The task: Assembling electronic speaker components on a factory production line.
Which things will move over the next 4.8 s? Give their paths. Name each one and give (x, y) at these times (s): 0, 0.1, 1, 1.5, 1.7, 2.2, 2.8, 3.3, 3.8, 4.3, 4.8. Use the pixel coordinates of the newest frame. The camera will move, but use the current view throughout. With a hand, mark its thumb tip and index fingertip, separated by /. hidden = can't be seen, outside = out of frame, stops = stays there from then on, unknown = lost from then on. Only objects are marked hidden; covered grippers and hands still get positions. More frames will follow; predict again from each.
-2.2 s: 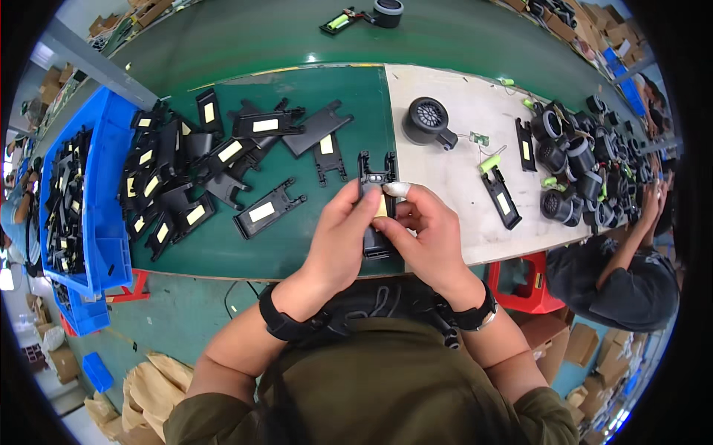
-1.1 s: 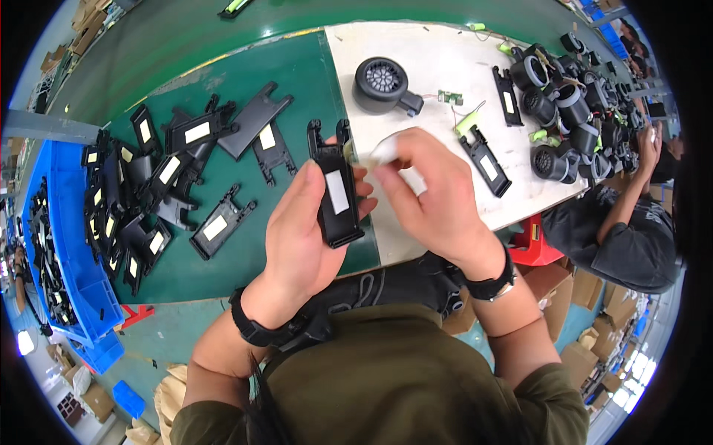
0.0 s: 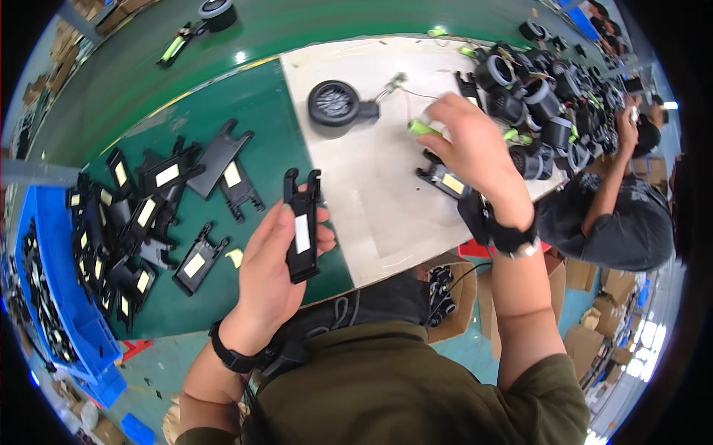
black plastic handle shell: (302, 228) (303, 223) (302, 220) (281, 232) (296, 226) (313, 213) (339, 202) stops
round black speaker unit with wired board and green battery: (333, 107) (328, 114) (320, 129) (318, 156) (335, 143) (357, 177) (354, 182) stops
left hand: (282, 210)/(309, 190) (277, 209)/(301, 187) (294, 211)/(310, 192) (286, 241)/(293, 212) (299, 235)/(304, 209) (319, 221)/(316, 201) (339, 228)/(331, 193) (338, 225)/(332, 191) (336, 227)/(334, 193) (335, 231)/(330, 195) (335, 235)/(315, 188)
right hand: (428, 141)/(436, 131) (388, 179)/(405, 168) (377, 198)/(366, 169) (342, 228)/(341, 222) (348, 202)/(350, 193) (358, 199)/(368, 190) (356, 200)/(360, 186) (350, 204)/(354, 190) (344, 209)/(360, 197) (345, 216)/(358, 199) (345, 220)/(347, 202)

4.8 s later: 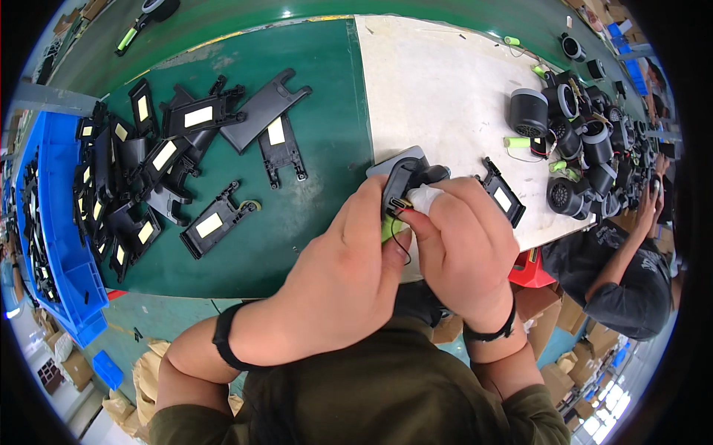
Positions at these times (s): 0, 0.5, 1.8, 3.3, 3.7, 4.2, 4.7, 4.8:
black plastic handle shell: (394, 197) (386, 198) outside stops
round black speaker unit with wired board and green battery: (408, 170) (413, 167) outside stops
red plastic stool: hidden hidden hidden (344, 308) (318, 386) (311, 388) stops
black plastic handle shell: hidden hidden hidden (239, 249) (239, 249) (239, 249) (246, 251) (253, 256)
black plastic handle shell: hidden hidden hidden (290, 186) (290, 186) (290, 186) (287, 189) (276, 208)
left hand: (396, 231)/(387, 173) (395, 230)/(395, 188) (265, 324)/(269, 309) (335, 365)/(336, 377) (307, 350)/(300, 358) (269, 277)/(259, 270) (252, 249)/(251, 248) (262, 252)/(264, 253)
right hand: (411, 216)/(425, 199) (405, 242)/(418, 215) (396, 244)/(400, 224) (413, 238)/(392, 197) (402, 288)/(386, 261) (318, 199)/(322, 195) (290, 183)/(288, 171) (284, 204)/(281, 196)

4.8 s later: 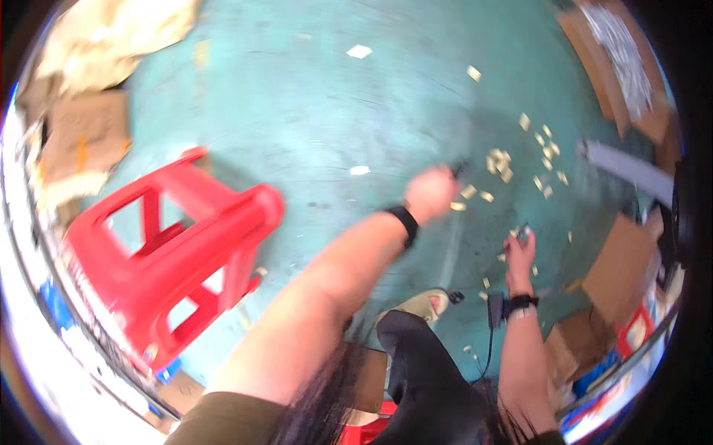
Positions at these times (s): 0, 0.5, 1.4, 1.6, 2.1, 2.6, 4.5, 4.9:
red plastic stool: (167, 256) (167, 256) (167, 256) (167, 256) (226, 325) (165, 244) outside outside
left hand: (453, 184)/(444, 181) outside unknown
right hand: (511, 237)/(519, 229) outside unknown

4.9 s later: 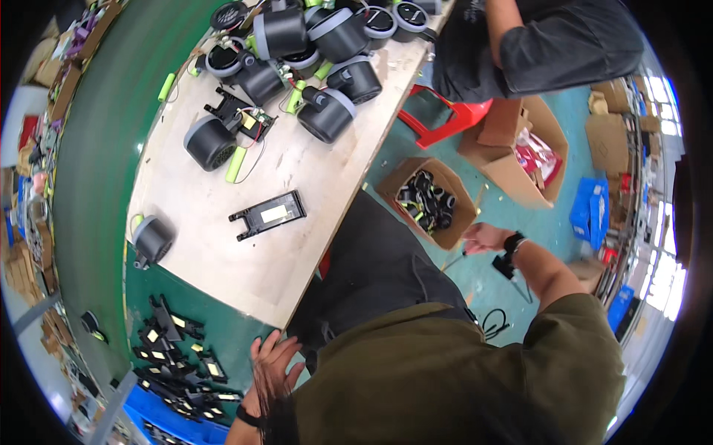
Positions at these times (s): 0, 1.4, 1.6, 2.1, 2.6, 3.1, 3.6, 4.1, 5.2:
black plastic handle shell: (165, 320) (165, 320) (165, 320) (165, 320) (165, 320) (167, 305) (209, 349) (221, 340) (233, 350)
round black speaker unit with wired board and green battery: (152, 238) (152, 238) (152, 238) (152, 238) (152, 238) (152, 238) (152, 238) (152, 238) (166, 233)
yellow adhesive backing strip: hidden hidden hidden hidden hidden hidden (219, 337) (231, 340) (81, 252)
left hand: (302, 366)/(298, 348) (303, 346)/(308, 330) (300, 339)/(301, 320) outside outside (170, 301)/(151, 294) (191, 360)/(184, 325) (215, 338)/(200, 308) (223, 357)/(212, 326)
right hand: (463, 236)/(463, 242) (402, 188)/(402, 183) (413, 186)/(412, 181) (405, 167)/(402, 165) (388, 194)/(382, 186) (360, 293)/(343, 277) (234, 343)/(221, 349) (239, 331)/(225, 339) (173, 235)/(162, 230)

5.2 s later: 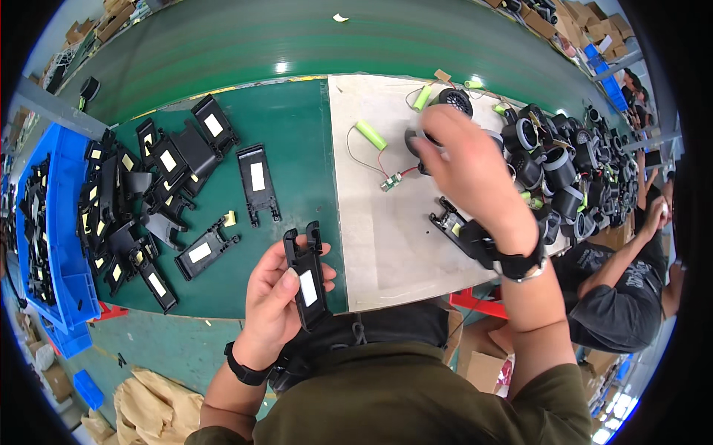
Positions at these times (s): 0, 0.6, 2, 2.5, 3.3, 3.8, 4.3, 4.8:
black plastic handle shell: (306, 280) (324, 257) (324, 268) (325, 257) (350, 258) stops
round black speaker unit with wired board and green battery: (428, 142) (408, 169) (385, 201) (389, 197) (380, 221) (371, 223) stops
left hand: (290, 273)/(303, 235) (298, 232)/(328, 222) (341, 272)/(333, 234) (338, 265)/(326, 229) (360, 268)/(353, 229) (368, 270)/(362, 231) stops
right hand: (420, 149)/(418, 134) (369, 277)/(373, 271) (376, 255)/(368, 249) (395, 250)/(391, 244) (388, 246)/(392, 238) (390, 246)/(392, 239) (382, 249)/(390, 244) (382, 257)/(386, 249)

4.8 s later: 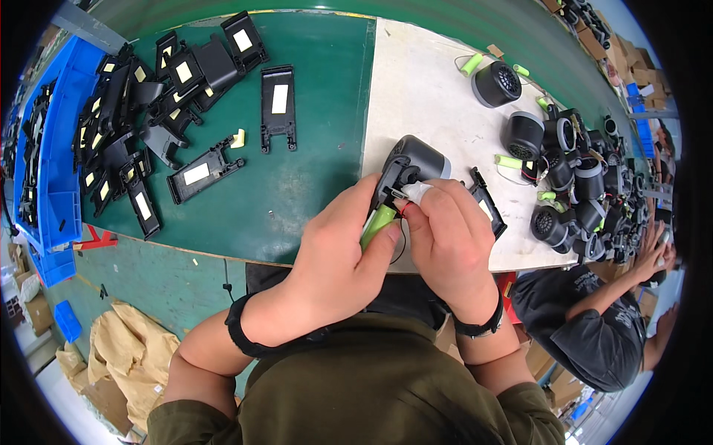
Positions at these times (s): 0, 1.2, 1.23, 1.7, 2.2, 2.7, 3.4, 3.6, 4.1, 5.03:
black plastic handle shell: (382, 202) outside stops
round black speaker unit with wired board and green battery: (418, 162) outside stops
black plastic handle shell: (278, 106) (278, 106) (278, 106) (292, 143) (376, 133) (448, 157) (444, 133) (411, 139) (342, 156) (273, 183)
round black speaker unit with wired board and green battery: (496, 85) (496, 85) (496, 85) (496, 85) (496, 85) (496, 85) (496, 85) (496, 85) (487, 89) (490, 110)
yellow adhesive backing strip: (280, 99) hidden hidden hidden hidden hidden (403, 153) hidden hidden hidden
left hand: (385, 228)/(387, 181) (299, 79)/(323, 60) (292, 92)/(316, 75) (309, 121)/(308, 110) (360, 150)/(357, 124) (417, 157)/(436, 175) (380, 128)/(423, 151) (352, 125)/(397, 139) (302, 141)/(349, 149) (272, 158)/(322, 181)
right hand: (406, 212)/(415, 201) (406, 218)/(416, 202) (402, 221)/(410, 206) (407, 225)/(420, 217) (416, 213)/(422, 202) (423, 215)/(425, 203) (407, 189)/(409, 174) (504, 90)/(516, 74) (484, 109)/(486, 74) (423, 163)/(417, 152)

